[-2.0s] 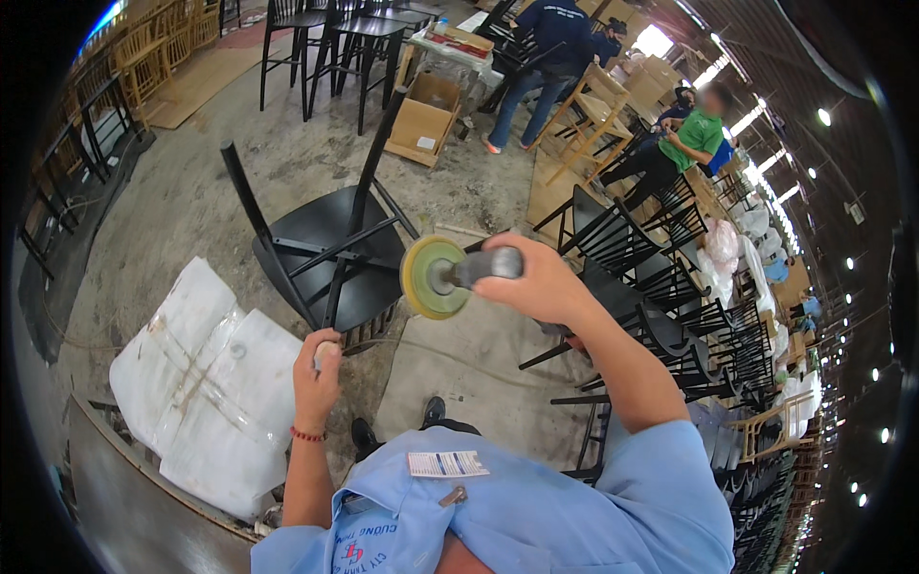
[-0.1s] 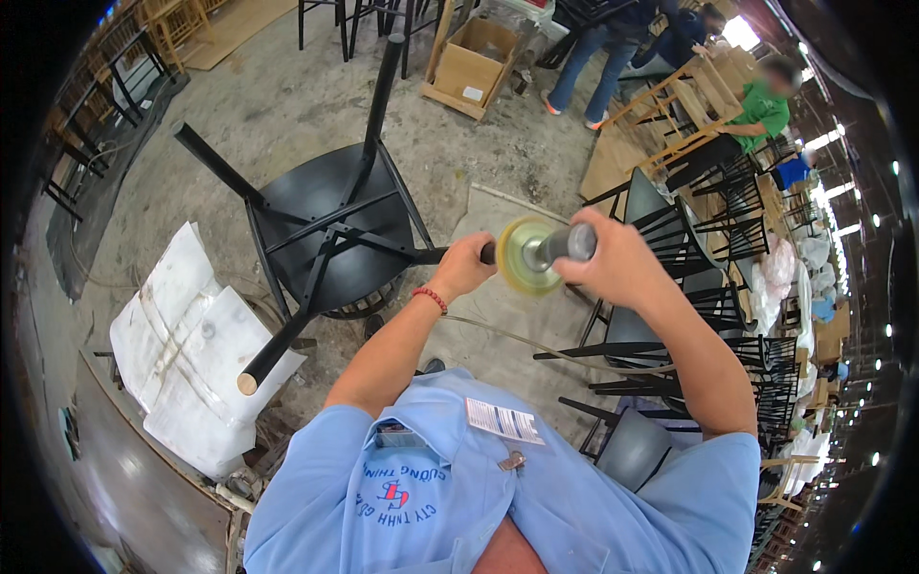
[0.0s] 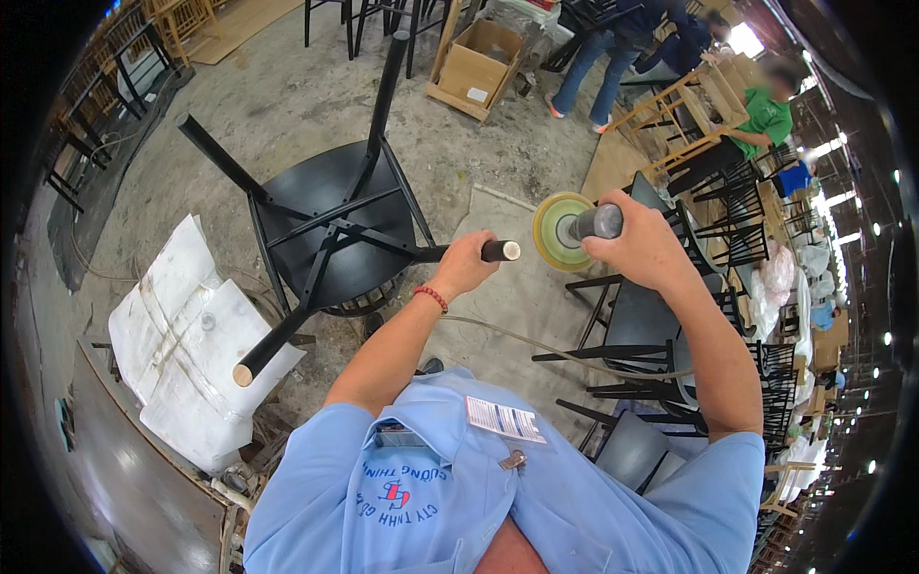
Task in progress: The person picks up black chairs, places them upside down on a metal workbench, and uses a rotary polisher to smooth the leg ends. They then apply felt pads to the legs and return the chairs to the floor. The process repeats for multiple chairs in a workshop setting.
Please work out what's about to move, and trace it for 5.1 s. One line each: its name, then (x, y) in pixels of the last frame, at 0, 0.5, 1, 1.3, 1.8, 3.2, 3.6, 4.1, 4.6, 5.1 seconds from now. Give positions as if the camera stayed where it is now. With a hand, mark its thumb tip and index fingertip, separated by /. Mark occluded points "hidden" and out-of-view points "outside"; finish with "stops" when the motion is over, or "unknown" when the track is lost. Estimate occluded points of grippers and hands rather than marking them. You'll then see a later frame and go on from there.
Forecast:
rotary polisher with yellow disc: (586, 230) (620, 221) (606, 137) (525, 45) (427, 27) (440, 23) (432, 12) (465, 2) (274, 12) (185, 94)
left hand: (498, 261)/(492, 250) (507, 268)/(498, 245) (479, 226)/(488, 219) (385, 98)/(369, 86) (416, 75)/(413, 65) (418, 75)/(414, 69) (412, 76)/(407, 65) (410, 76)/(399, 67) (225, 145)/(204, 163) (222, 126)/(209, 125)
right hand: (587, 248)/(600, 211) (625, 228)/(634, 212) (613, 137)/(620, 133) (530, 44)/(543, 39) (426, 19)/(444, 12) (443, 15)/(456, 8) (427, 4)/outside outside (277, 3)/outside (178, 89)/(185, 62)

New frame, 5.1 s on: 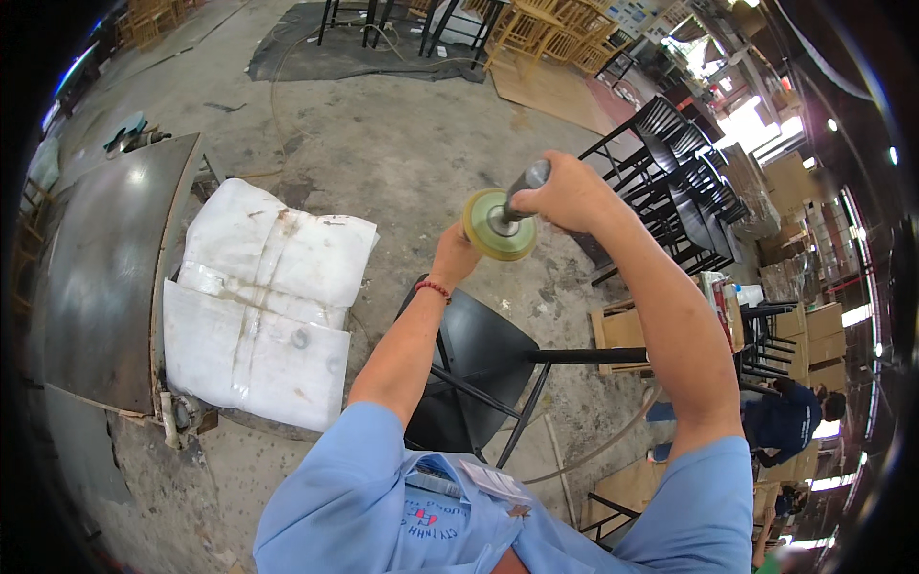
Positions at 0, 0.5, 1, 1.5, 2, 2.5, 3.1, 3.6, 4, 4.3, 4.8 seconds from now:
rotary polisher with yellow disc: (517, 207) (521, 204) (528, 213) (535, 215) (546, 217) (586, 244) (707, 388) (681, 387) (683, 382) (687, 404) outside
left hand: (490, 238)/(483, 218) (490, 237)/(486, 219) (494, 236)/(487, 225) (496, 242)/(492, 230) (499, 241)/(491, 233) (488, 235)/(478, 226) (602, 361)/(608, 331) (626, 373)/(627, 362) (626, 375)/(627, 363) (627, 375)/(627, 362) (604, 360)/(605, 344)
right hand: (522, 202)/(545, 172) (529, 200)/(552, 181) (535, 208)/(553, 191) (534, 211)/(554, 186) (547, 213)/(561, 181) (596, 242)/(608, 218) (713, 391)/(722, 380) (686, 391)/(698, 383) (689, 386)/(699, 377) (690, 409)/(703, 403) outside

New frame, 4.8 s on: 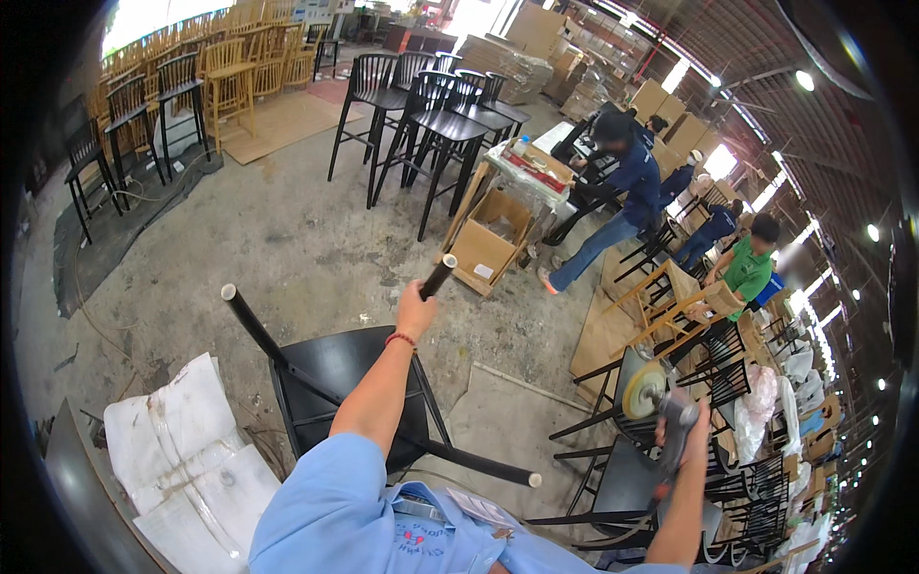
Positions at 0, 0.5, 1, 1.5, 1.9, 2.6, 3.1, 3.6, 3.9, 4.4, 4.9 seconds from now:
rotary polisher with yellow disc: (669, 410) (551, 556) outside (208, 471) (168, 462) stops
cloth-wrapped applicator bottle: outside outside outside outside outside outside (307, 569) (301, 558) (326, 563) (329, 567) outside
left hand: (437, 297)/(429, 285) (396, 535)/(392, 530) outside outside outside outside (338, 521)/(321, 504) (338, 521)/(325, 510) stops
right hand: (701, 396)/(670, 396) (556, 546)/(546, 543) outside/(384, 569) (183, 454)/(192, 433) (221, 536)/(214, 522) outside (310, 553)/(308, 531) (312, 544)/(306, 523) (333, 548)/(327, 529) (334, 551)/(326, 535) (330, 573)/(316, 554)

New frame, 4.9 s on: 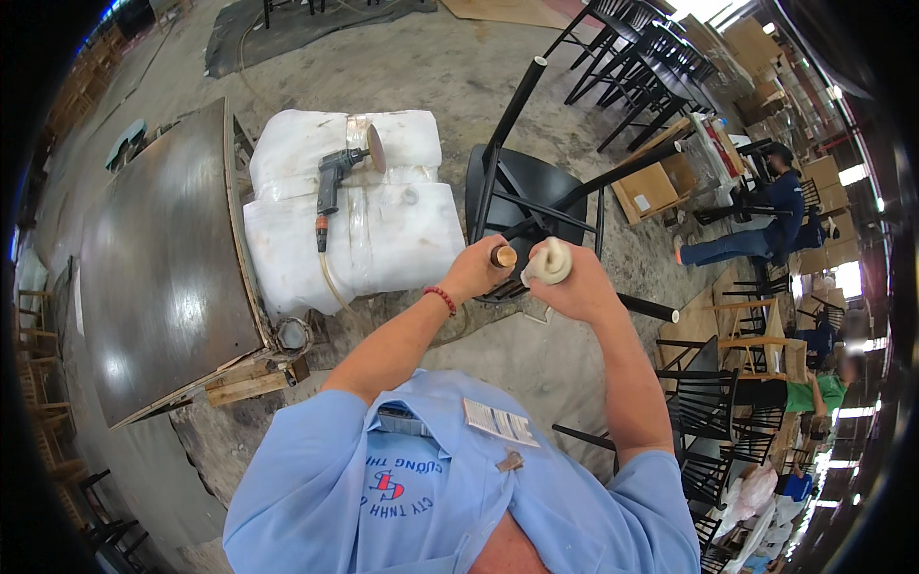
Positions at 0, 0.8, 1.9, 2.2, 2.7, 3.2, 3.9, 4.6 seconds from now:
cloth-wrapped applicator bottle: (549, 263) (709, 339) (709, 322) (717, 208) (689, 137) (689, 142) (686, 134) (537, 37)
left hand: (512, 269)/(507, 253) (509, 257)/(498, 255) (512, 267)/(502, 264) (497, 272)/(492, 265) (487, 278)/(482, 272) (485, 274)/(481, 269) (493, 275)/(486, 272) (507, 272)/(497, 267)
right hand: (526, 282)/(526, 257) (701, 326)/(699, 328) (702, 307)/(701, 312) (706, 202)/(707, 204) (676, 136)/(684, 136) (677, 140)/(681, 140) (671, 124)/(671, 127) (528, 47)/(534, 43)

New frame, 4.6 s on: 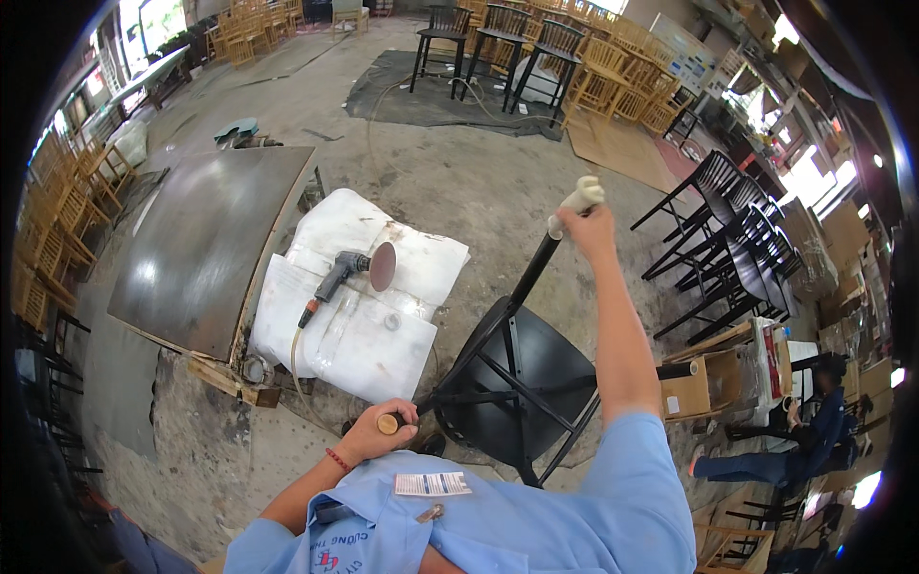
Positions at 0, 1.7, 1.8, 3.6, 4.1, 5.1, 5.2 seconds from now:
cloth-wrapped applicator bottle: (577, 202) (261, 365) (262, 365) hidden hidden hidden hidden
left hand: (415, 431)/(409, 422) (213, 557)/(217, 556) (217, 565)/(221, 563) (143, 522)/(149, 522) (92, 493)/(96, 493) (89, 510)/(92, 512) unknown
right hand: (560, 212)/(575, 208) (266, 369)/(255, 347) (266, 369)/(255, 347) (169, 424)/(176, 427) (130, 423)/(133, 420) (73, 427)/(76, 427) (73, 433)/(76, 433)

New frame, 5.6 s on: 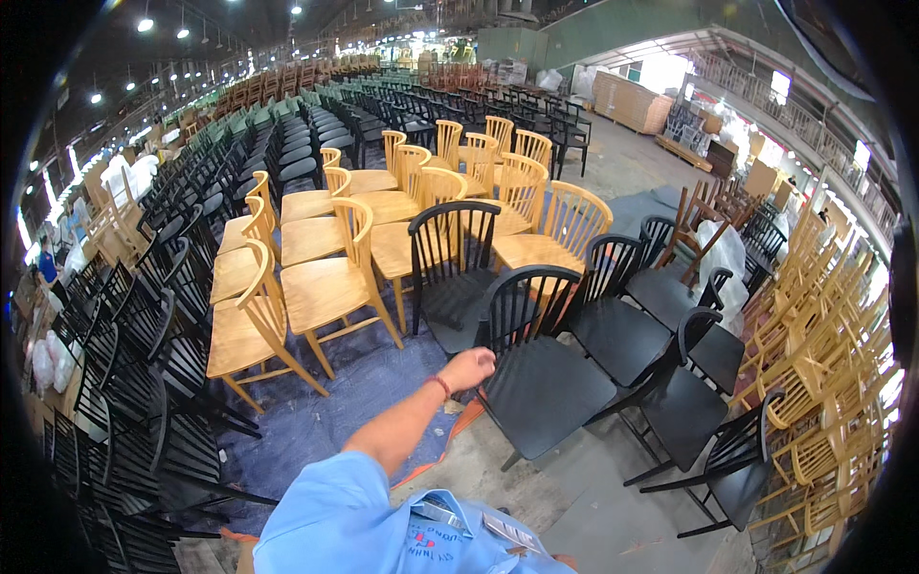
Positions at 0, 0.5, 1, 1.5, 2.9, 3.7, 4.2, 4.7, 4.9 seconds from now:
black spindle-back chair: (541, 376) (548, 367) (542, 379) (558, 414) (512, 558) hidden hidden hidden hidden
left hand: (496, 369)/(497, 362) (515, 291)/(507, 276) (515, 301)/(513, 289) (542, 370)/(548, 349) (499, 462)/(520, 463) unknown
right hand: (548, 548)/(543, 548) (594, 502)/(590, 503) (583, 490)/(579, 493) (605, 456)/(609, 453) outside unknown

